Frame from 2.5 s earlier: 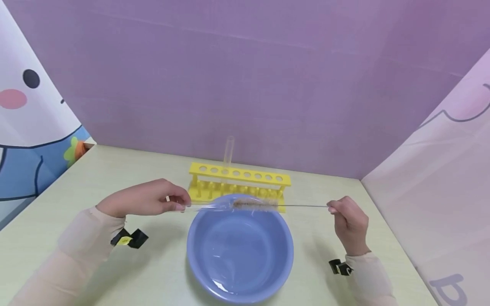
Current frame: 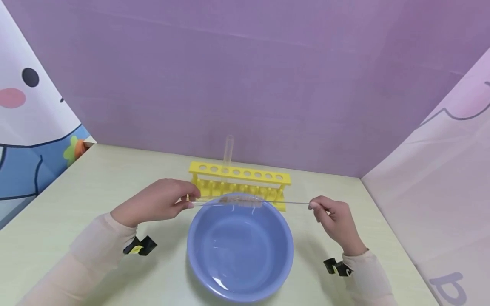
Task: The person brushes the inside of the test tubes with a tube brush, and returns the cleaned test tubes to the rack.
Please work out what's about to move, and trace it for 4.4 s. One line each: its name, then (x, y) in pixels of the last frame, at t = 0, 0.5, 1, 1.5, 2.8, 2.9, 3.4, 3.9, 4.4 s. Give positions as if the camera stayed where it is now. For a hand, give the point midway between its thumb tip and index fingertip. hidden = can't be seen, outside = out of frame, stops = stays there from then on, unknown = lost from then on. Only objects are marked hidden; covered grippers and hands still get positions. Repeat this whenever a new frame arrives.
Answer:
clear glass test tube: (198, 203) (199, 203) (200, 201) (202, 199) (206, 197) (206, 197) (208, 197) (211, 198) (214, 199)
wire-handled tube brush: (269, 201) (268, 202) (267, 201) (267, 197) (266, 198) (265, 199) (259, 199) (253, 200) (248, 201)
left hand: (192, 205) (193, 204) (195, 202) (198, 200) (203, 199) (204, 199) (208, 200) (215, 200) (219, 201)
right hand: (308, 207) (307, 208) (306, 208) (305, 204) (303, 202) (303, 202) (299, 203) (294, 205) (289, 206)

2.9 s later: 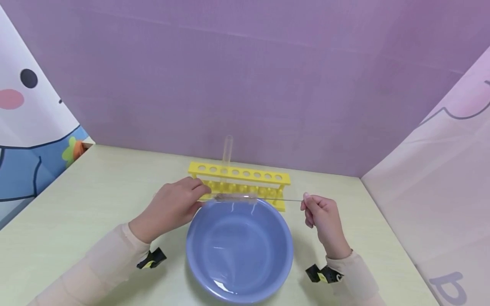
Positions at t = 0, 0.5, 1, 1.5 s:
wire-handled tube brush: (264, 199) (258, 200) (253, 200) (247, 201)
left hand: (203, 200) (207, 201) (214, 200) (218, 202)
right hand: (303, 202) (299, 203) (293, 205) (288, 207)

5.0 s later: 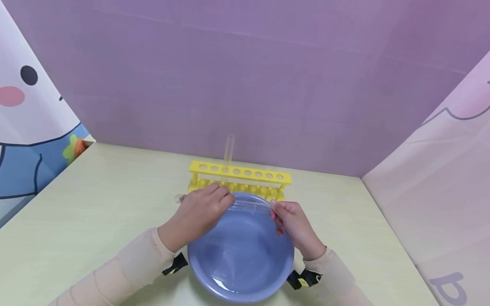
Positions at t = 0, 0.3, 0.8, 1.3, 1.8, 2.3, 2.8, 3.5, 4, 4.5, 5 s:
clear glass test tube: (224, 203) (225, 203) (224, 205) (223, 207) (222, 207) (220, 208) (218, 210) (215, 210) (210, 210) stops
wire-handled tube brush: (230, 201) (231, 201) (232, 203) (234, 205) (239, 205) (245, 207) (250, 209) (256, 209) (259, 208) (264, 208) (267, 208)
left hand: (227, 201) (229, 202) (228, 207) (226, 210) (225, 210) (222, 209) (219, 212) (216, 213) (212, 213) (210, 213) (205, 212)
right hand: (271, 211) (272, 210) (274, 211) (277, 210) (281, 210) (285, 208) (291, 211) (298, 210) (302, 210) (307, 210) (311, 210)

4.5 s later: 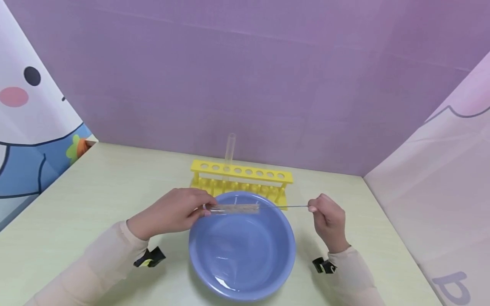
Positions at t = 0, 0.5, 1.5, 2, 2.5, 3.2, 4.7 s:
clear glass test tube: (211, 209) (207, 209) (202, 209) (197, 208) (195, 209) (187, 207) (190, 210)
wire-handled tube brush: (265, 207) (268, 207) (272, 207) (274, 209) (276, 208) (286, 204) (281, 210)
left hand: (211, 212) (206, 211) (199, 210) (195, 211) (193, 212) (184, 210) (187, 215)
right hand: (308, 209) (312, 209) (317, 210) (318, 210) (319, 211) (328, 208) (322, 212)

